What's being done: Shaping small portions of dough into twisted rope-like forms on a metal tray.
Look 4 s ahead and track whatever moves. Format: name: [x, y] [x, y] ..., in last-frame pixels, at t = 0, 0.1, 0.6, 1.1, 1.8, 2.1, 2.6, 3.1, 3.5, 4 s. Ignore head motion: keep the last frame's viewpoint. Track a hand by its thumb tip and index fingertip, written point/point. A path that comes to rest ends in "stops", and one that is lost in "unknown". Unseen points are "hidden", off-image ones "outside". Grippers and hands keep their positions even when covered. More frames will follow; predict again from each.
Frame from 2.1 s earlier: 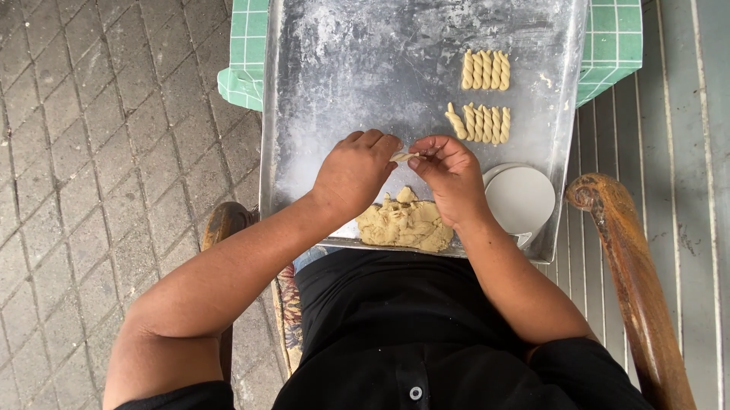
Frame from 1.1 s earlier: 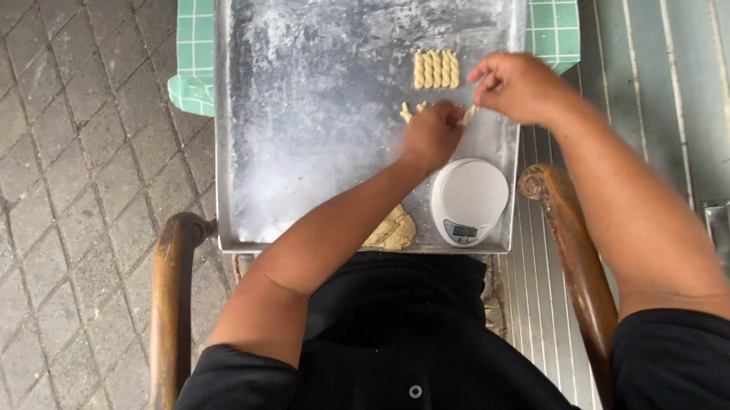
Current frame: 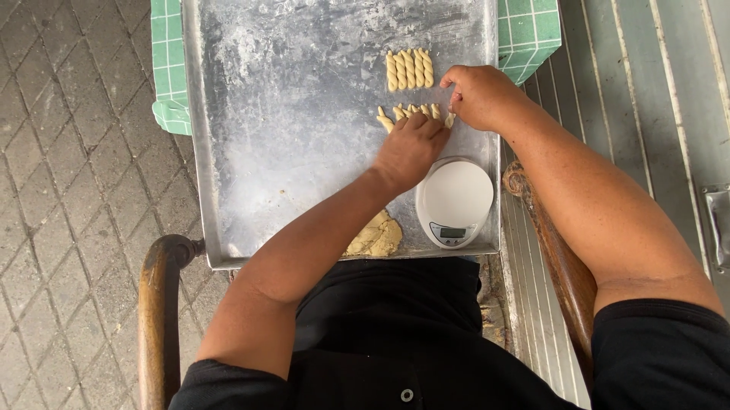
twisted dough piece: [451, 118] [450, 120] [453, 115] [452, 117] [448, 128] [446, 125] [445, 128] [439, 128] stops
left hand: [430, 141]/[443, 133] [428, 145]/[442, 137] [430, 144]/[446, 134] [433, 143]/[447, 134] [384, 148]/[391, 132] [392, 155]/[397, 135] [401, 149]/[405, 133] [306, 181]/[309, 160] [327, 203]/[326, 187] [338, 212]/[338, 195]
right hand: [452, 104]/[443, 87] [453, 103]/[444, 88] [465, 80]/[461, 72] [462, 116]/[452, 109] [466, 149]/[456, 131] [457, 154]/[450, 129] [447, 139]/[441, 126] [377, 166]/[366, 143] [348, 202]/[341, 192] [334, 216]/[328, 200]

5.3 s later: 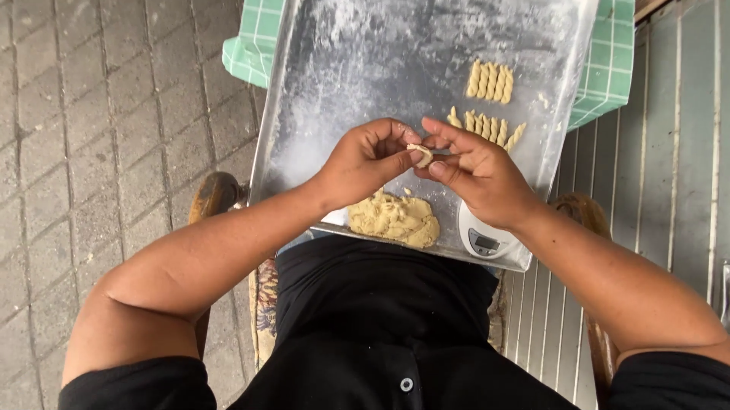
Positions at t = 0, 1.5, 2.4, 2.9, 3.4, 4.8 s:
small dough portion: [420, 155] [402, 154] [393, 147] [415, 161] [425, 164] [426, 174]
tiny pinch of dough: hidden [398, 217] [418, 179] hidden hidden hidden
left hand: [426, 161]/[426, 151] [399, 154]/[409, 144] [401, 151]/[402, 141] [421, 172]/[424, 147] [420, 165]/[422, 154] [422, 174]/[428, 169]
right hand: [431, 170]/[423, 132] [417, 218]/[402, 219] [423, 186]/[421, 174] [426, 169]/[427, 156] [431, 169]/[430, 158] [422, 182]/[432, 157]

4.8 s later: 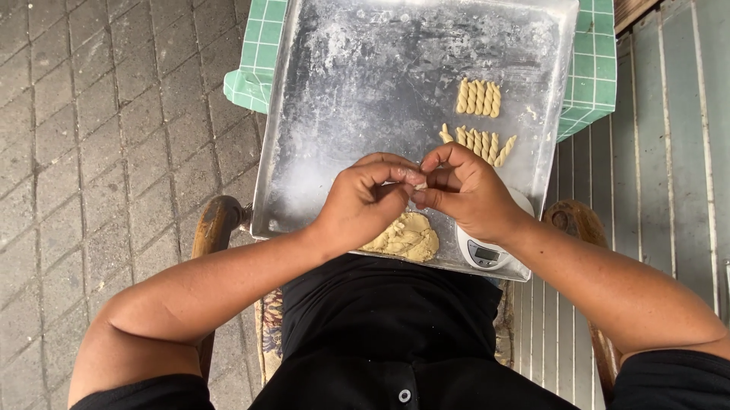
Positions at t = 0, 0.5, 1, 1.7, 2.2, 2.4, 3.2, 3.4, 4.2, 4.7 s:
small dough portion: [419, 186] [416, 182] [427, 193] [422, 187] [424, 198] [422, 195] [414, 171] [412, 176] [419, 174] [409, 169]
left hand: [413, 186]/[419, 180] [411, 171]/[407, 161] [422, 191]/[421, 182] [423, 189]/[423, 184] [418, 183]/[409, 197] [426, 191]/[423, 185] [408, 175]/[409, 167] stops
right hand: [415, 194]/[423, 169] [418, 197]/[420, 162] [426, 192]/[431, 189] [421, 194]/[439, 174] [424, 200]/[424, 183] [422, 199]/[426, 187] [424, 172]/[421, 179] [421, 175]/[419, 177] [423, 178]/[423, 150] [420, 175]/[417, 160]

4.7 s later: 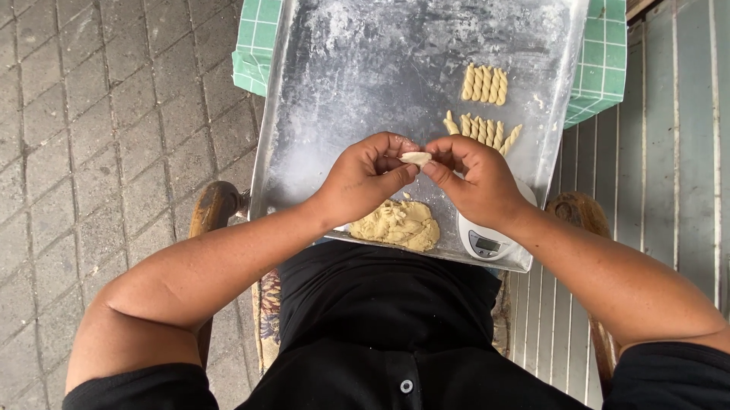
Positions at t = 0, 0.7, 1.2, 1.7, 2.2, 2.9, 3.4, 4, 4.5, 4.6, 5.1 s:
small dough portion: [415, 158] [418, 174] [419, 165] [416, 157] [418, 161] [416, 167] [416, 162] [418, 163] stops
left hand: [416, 169]/[418, 155] [421, 186]/[419, 161] [413, 177]/[413, 165] [411, 175]/[411, 150] [412, 172]/[411, 161] [411, 175]/[410, 169] [418, 174]/[418, 164] [409, 166]/[409, 162] [415, 174]/[412, 164] [418, 182]/[415, 167] [413, 180]/[411, 167]
right hand: [425, 164]/[423, 149] [425, 166]/[426, 170] [429, 160]/[421, 162] [421, 167]/[417, 145] [427, 170]/[434, 124] [426, 165]/[421, 160] [427, 176]/[441, 107] [432, 155]/[423, 145] [430, 164]/[425, 150] [430, 161]/[425, 162] [427, 161]/[424, 163]

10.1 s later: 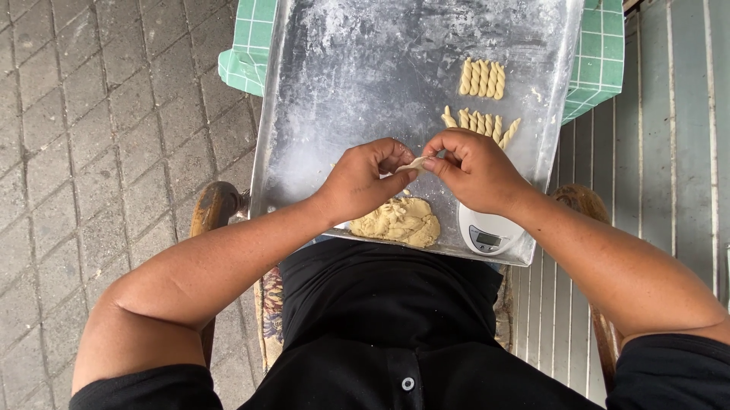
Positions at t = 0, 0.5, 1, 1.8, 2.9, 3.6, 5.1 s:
left hand: [410, 175]/[411, 165] [414, 175]/[414, 164] [412, 177]/[411, 164] [414, 177]/[414, 164] [415, 158]/[417, 153] [425, 173]/[426, 152] [407, 168]/[398, 182]
right hand: [426, 158]/[422, 157] [428, 157]/[426, 160] [430, 155]/[427, 159] [429, 158]/[424, 163] [429, 160]/[429, 153] [428, 162]/[432, 149] [423, 179]/[417, 165]

